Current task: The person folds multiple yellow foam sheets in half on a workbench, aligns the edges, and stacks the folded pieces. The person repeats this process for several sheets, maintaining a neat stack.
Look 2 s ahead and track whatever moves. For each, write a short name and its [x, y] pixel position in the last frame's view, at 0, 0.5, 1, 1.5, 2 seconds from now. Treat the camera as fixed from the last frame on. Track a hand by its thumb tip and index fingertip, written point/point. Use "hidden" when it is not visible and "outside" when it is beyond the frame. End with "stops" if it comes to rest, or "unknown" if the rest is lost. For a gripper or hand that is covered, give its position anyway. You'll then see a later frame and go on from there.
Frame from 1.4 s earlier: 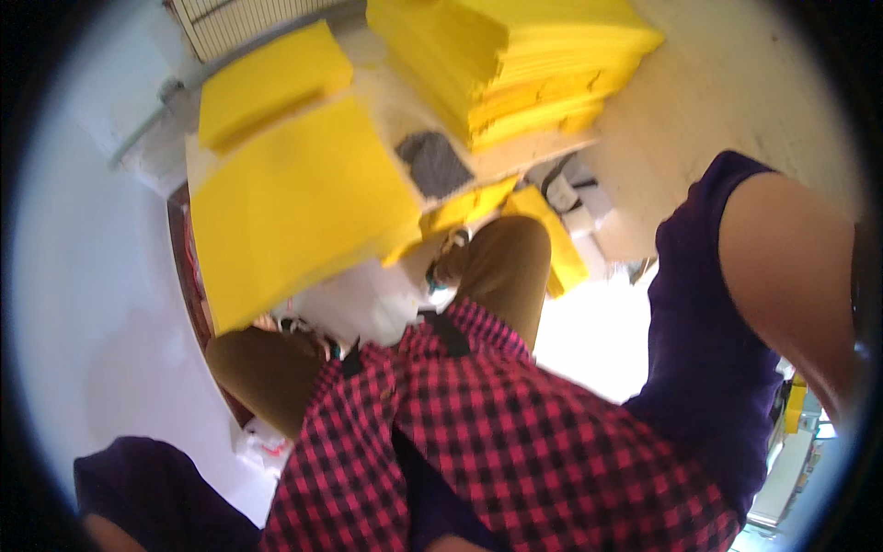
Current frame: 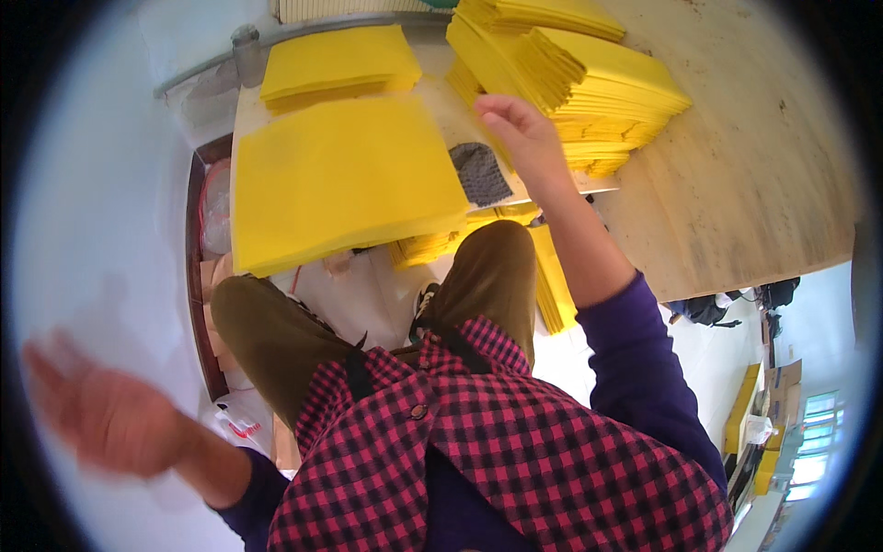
right hand: [484, 115]/[475, 101] [436, 126]/[442, 126] [433, 111]/[439, 107] [428, 117]/[429, 116] [428, 161]/[420, 155]

